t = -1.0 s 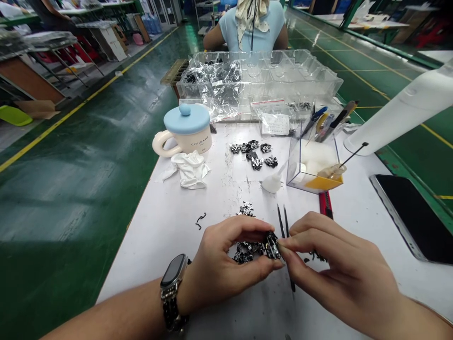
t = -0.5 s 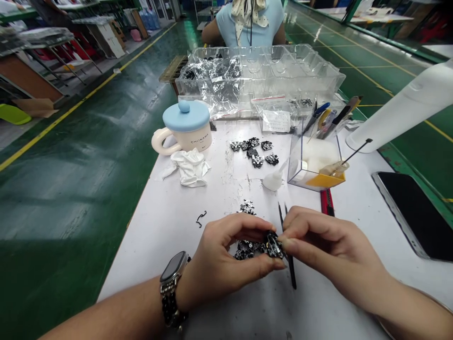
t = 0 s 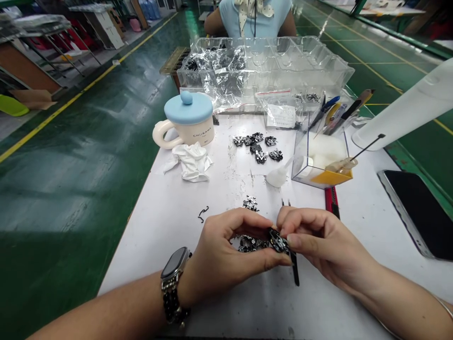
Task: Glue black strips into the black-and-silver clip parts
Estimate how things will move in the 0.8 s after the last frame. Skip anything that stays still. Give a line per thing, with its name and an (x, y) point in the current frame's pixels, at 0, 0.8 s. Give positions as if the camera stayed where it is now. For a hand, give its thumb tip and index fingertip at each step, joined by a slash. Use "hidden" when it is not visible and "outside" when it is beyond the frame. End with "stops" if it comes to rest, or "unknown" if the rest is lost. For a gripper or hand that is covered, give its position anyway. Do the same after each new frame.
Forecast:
black-and-silver clip part: (278, 241) (271, 223)
left hand: (284, 267)/(274, 230) (280, 243)/(276, 212)
right hand: (288, 240)/(290, 241) (299, 241)/(279, 235)

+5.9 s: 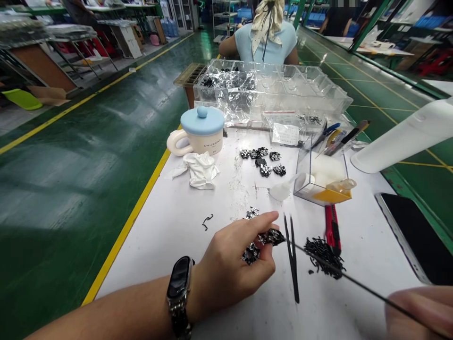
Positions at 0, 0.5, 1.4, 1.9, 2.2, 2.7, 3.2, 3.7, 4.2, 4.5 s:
black-and-silver clip part: (272, 237) (274, 233) (283, 246) (281, 246) (282, 245) (287, 251) (288, 252) (283, 248) (280, 247) (284, 252)
left hand: (265, 248)/(282, 215) (271, 241)/(277, 223) (286, 247)/(274, 236) (288, 248)/(275, 238) (286, 246)/(275, 237) (284, 252)/(260, 233) (284, 255)/(254, 238) (281, 248)/(255, 230) (280, 244)/(257, 230) (283, 254)/(258, 232)

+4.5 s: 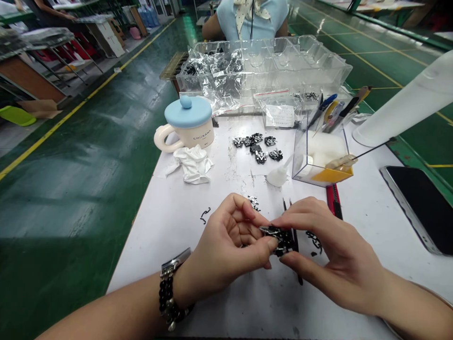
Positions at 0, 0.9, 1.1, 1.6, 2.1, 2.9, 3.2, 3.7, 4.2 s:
black-and-silver clip part: (279, 240) (280, 243) (280, 246) (285, 238) (282, 230) (274, 225) (271, 225) (276, 228) (277, 230)
left hand: (278, 241)/(252, 222) (278, 249)/(259, 232) (277, 251)/(253, 240) (276, 239)/(263, 221) (278, 232)/(261, 223) (277, 232)/(266, 218) (276, 232)/(266, 217) (280, 240)/(271, 216) (281, 245)/(270, 219)
right hand: (283, 251)/(273, 226) (288, 254)/(278, 231) (289, 254)/(279, 233) (291, 252)/(281, 226) (296, 232)/(272, 218) (290, 244)/(280, 225) (284, 249)/(280, 230) (294, 243)/(283, 223) (290, 246)/(282, 225)

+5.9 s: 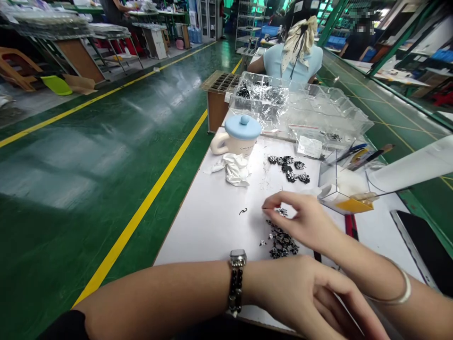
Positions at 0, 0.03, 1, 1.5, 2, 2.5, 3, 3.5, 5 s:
black-and-silver clip part: hidden hidden (339, 248) (345, 254) (345, 254) (344, 257) (347, 274) (349, 260) (332, 233)
small curved black strip: (265, 209) (274, 207) (359, 239) (363, 242) (359, 245) (358, 246) hidden hidden hidden
left hand: outside outside (345, 251)/(339, 235) (347, 257)/(344, 242) (349, 263)/(345, 243) (347, 264)/(345, 247) (349, 281)/(349, 265) (345, 249)/(351, 248) (330, 226)/(336, 225)
right hand: (270, 211)/(268, 212) (280, 210)/(278, 210) (356, 244)/(359, 246) (363, 249)/(360, 248) (357, 251)/(362, 253) (354, 250)/(359, 252) (351, 275)/(343, 266) (389, 264)/(376, 240) (342, 261)/(339, 262)

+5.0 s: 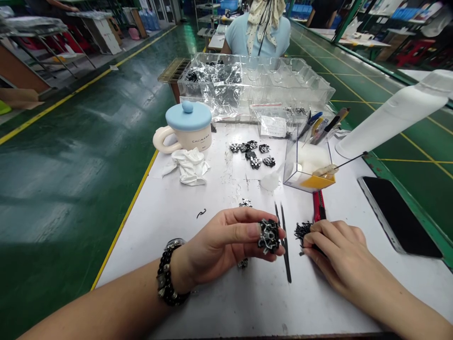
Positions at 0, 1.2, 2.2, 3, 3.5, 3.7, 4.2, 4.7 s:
black-and-silver clip part: (268, 236) (271, 230) (267, 224) (273, 230) (276, 246) (275, 248) (275, 244) (274, 243)
left hand: (263, 229)/(277, 222) (271, 223)/(273, 220) (265, 218)/(265, 218) (266, 223)/(275, 217) (260, 252)/(292, 238) (263, 252)/(289, 251) (262, 249)/(284, 244) (263, 244)/(280, 242)
right hand: (308, 248)/(306, 249) (287, 239)/(298, 242) (288, 242)/(308, 240) (278, 240)/(271, 220) (280, 249)/(274, 236) (278, 252)/(272, 239) (277, 245)/(272, 235) (276, 242)/(270, 234)

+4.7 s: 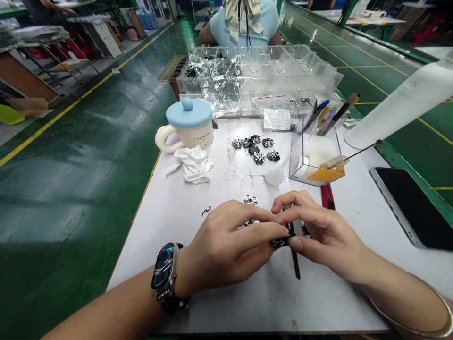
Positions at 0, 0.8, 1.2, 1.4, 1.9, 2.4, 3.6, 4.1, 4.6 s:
black-and-silver clip part: (280, 240) (278, 232) (277, 234) (273, 232) (276, 231) (271, 231) stops
small translucent glue bottle: (275, 177) (275, 177) (275, 177) (275, 177) (275, 177) (275, 177) (370, 225) (367, 226) (383, 225)
left hand: (269, 241)/(287, 238) (265, 239)/(278, 237) (264, 240)/(276, 235) (275, 246)/(273, 231) (288, 243)/(273, 232) (274, 235)/(264, 224) (273, 237)/(262, 229) stops
right hand: (283, 238)/(276, 230) (275, 246)/(267, 226) (273, 249)/(270, 225) (285, 236)/(279, 222) (277, 226)/(282, 238) (282, 206)/(284, 202) (362, 223)/(368, 224) (350, 221)/(363, 225) (373, 224)/(372, 219)

